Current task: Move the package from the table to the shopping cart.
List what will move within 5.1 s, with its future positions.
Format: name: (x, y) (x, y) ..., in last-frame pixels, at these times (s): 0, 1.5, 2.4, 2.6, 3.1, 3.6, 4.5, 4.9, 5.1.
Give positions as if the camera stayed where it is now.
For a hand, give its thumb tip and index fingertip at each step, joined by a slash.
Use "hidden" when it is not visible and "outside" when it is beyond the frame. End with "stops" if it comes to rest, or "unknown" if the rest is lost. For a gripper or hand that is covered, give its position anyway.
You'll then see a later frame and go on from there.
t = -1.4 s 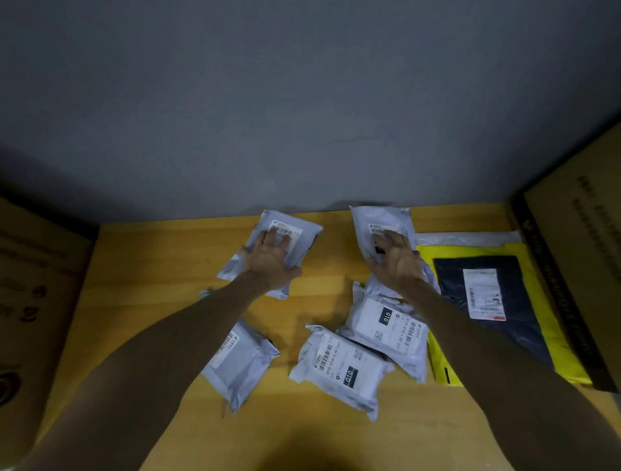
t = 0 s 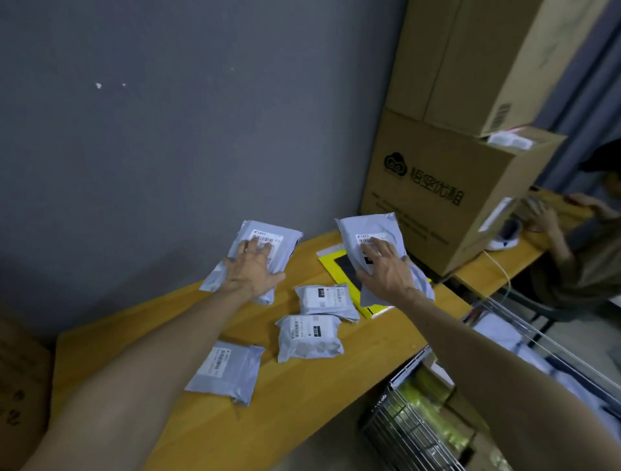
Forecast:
flat gray mailer bag: (254, 259) (516, 373) (450, 401) (451, 410) (446, 417) (438, 406) (429, 413) stops
long gray mailer bag: (381, 256) outside (514, 461) (507, 468) (510, 466) (502, 458) (473, 454) stops
left hand: (282, 272)/(266, 241) (553, 409)/(537, 366) (472, 427)/(462, 396) (471, 440)/(464, 407) (470, 445)/(458, 413) (460, 431)/(447, 401) (446, 440)/(435, 403) (437, 446)/(433, 408) (435, 449)/(434, 409)
right hand: (358, 268)/(364, 244) outside (493, 451)/(498, 448) (485, 458)/(491, 454) (489, 457)/(494, 451) (484, 449)/(491, 444) (451, 461)/(462, 447) (454, 465)/(461, 448) (454, 469)/(459, 448)

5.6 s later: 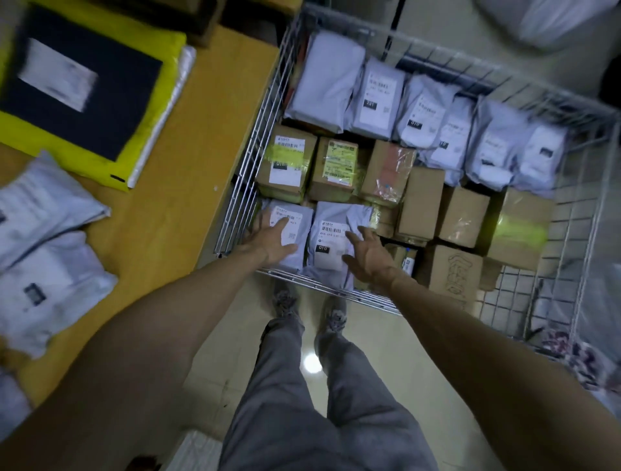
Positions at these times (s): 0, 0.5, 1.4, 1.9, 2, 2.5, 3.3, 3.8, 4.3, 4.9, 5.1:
rectangular gray mailer bag: (11, 403) (11, 403) (11, 403) (11, 403) (11, 403) (11, 403) outside outside (12, 436) outside outside
plump gray mailer bag: (50, 289) (50, 289) (50, 289) (50, 289) (50, 289) (50, 289) outside outside outside outside outside
left hand: (296, 244)/(283, 214) (229, 221)/(201, 185) outside outside outside outside outside outside (0, 433)/outside outside outside
right hand: (344, 253)/(350, 227) (327, 204)/(330, 158) outside outside outside outside outside outside outside outside outside

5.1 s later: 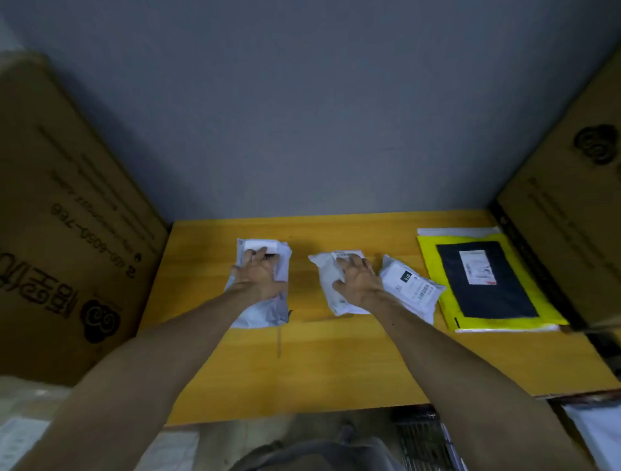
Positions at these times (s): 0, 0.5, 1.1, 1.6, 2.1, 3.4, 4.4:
rectangular gray mailer bag: (260, 283) (314, 282) (503, 416) outside outside outside outside
plump gray mailer bag: (343, 282) (408, 330) outside outside outside outside outside
left hand: (286, 282)/(277, 255) (337, 292)/(344, 260) (534, 455)/(552, 407) outside outside outside outside
right hand: (334, 283)/(338, 256) (400, 326)/(418, 299) outside outside outside outside outside

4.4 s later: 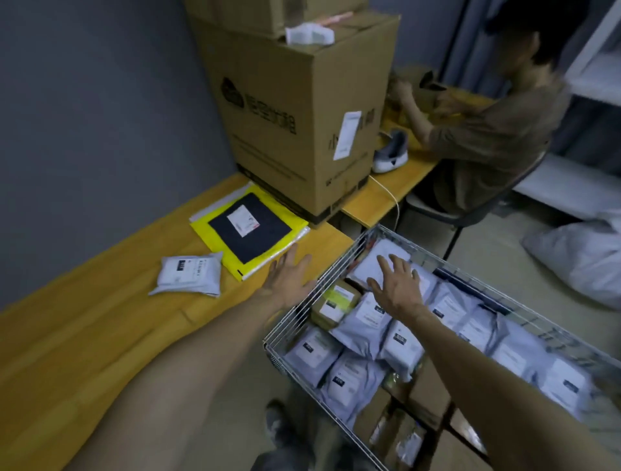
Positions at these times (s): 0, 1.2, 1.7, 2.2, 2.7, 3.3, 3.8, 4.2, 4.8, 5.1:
small gray mailer bag: (188, 274) (188, 274) (188, 274) (189, 277) (195, 283) (169, 261) (173, 257) (196, 290) (330, 352) (431, 415)
left hand: (315, 279)/(307, 254) (82, 292)/(68, 273) (81, 287)/(67, 276) (98, 294)/(88, 285) (109, 301)/(101, 292) (65, 290)/(55, 276) (49, 277)/(41, 257) (83, 295)/(85, 271) (215, 313)/(222, 279) (311, 354)/(315, 315)
right hand: (370, 277)/(381, 255) (153, 251)/(159, 224) (149, 253)/(149, 232) (164, 280)/(157, 259) (183, 297)/(169, 276) (141, 264)/(144, 251) (143, 262)/(145, 240) (165, 293)/(176, 274) (301, 343)/(322, 317) (405, 403)/(427, 379)

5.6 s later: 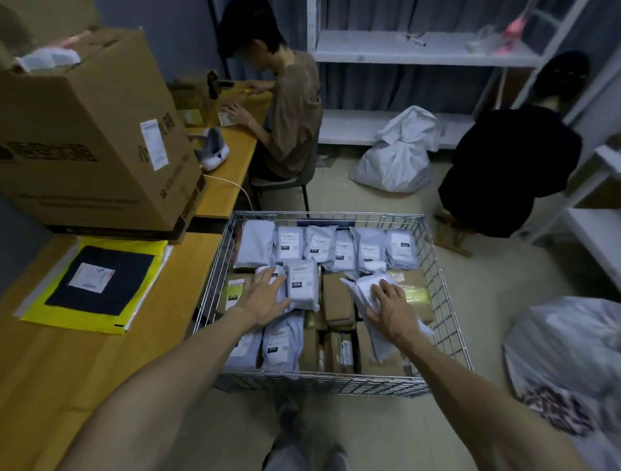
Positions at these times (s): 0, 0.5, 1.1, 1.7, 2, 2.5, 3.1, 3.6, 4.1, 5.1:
small gray mailer bag: (383, 311) (388, 290) (377, 296) (372, 294) (370, 288) (371, 300) (371, 300) hidden hidden hidden
left hand: (290, 297)/(283, 272) (311, 268)/(309, 251) (318, 275)/(313, 263) (315, 283)/(310, 268) (312, 272)/(308, 256) (279, 254)/(272, 237) (215, 264)/(198, 245) (94, 323)/(66, 303) outside (83, 305)/(60, 297)
right hand: (365, 306)/(375, 291) (368, 281)/(381, 274) (364, 290)/(373, 283) (359, 293)/(374, 282) (359, 290)/(369, 278) (339, 255)/(345, 237) (285, 241)/(285, 218) (188, 259)/(187, 230) (89, 292)/(86, 257) (131, 260)/(128, 242)

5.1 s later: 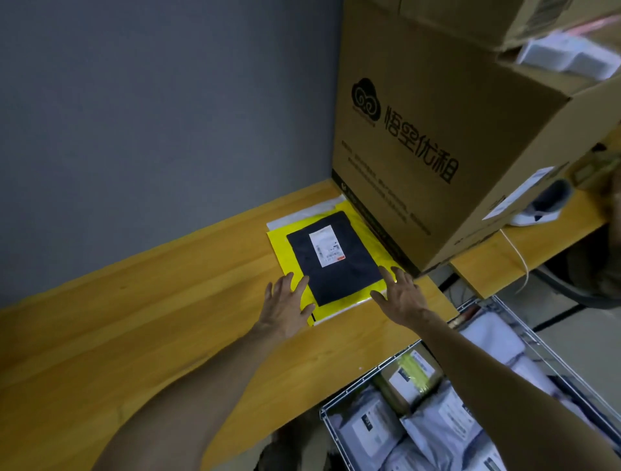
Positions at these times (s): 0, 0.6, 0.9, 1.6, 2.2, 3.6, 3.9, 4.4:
black mailer with white label: (333, 256) (333, 256) (328, 260) (319, 261) (313, 274) (247, 282) (265, 323) outside
left hand: (312, 300)/(304, 272) (328, 299)/(318, 276) (328, 287)/(319, 271) (308, 289)/(309, 275) (307, 301)/(299, 273) (213, 333)/(214, 284) (215, 376)/(228, 320) outside/(422, 465)
right hand: (373, 290)/(384, 264) (360, 283)/(367, 261) (355, 289)/(360, 268) (338, 274)/(338, 268) (335, 289)/(336, 275) (275, 322)/(282, 280) (289, 382)/(303, 335) outside

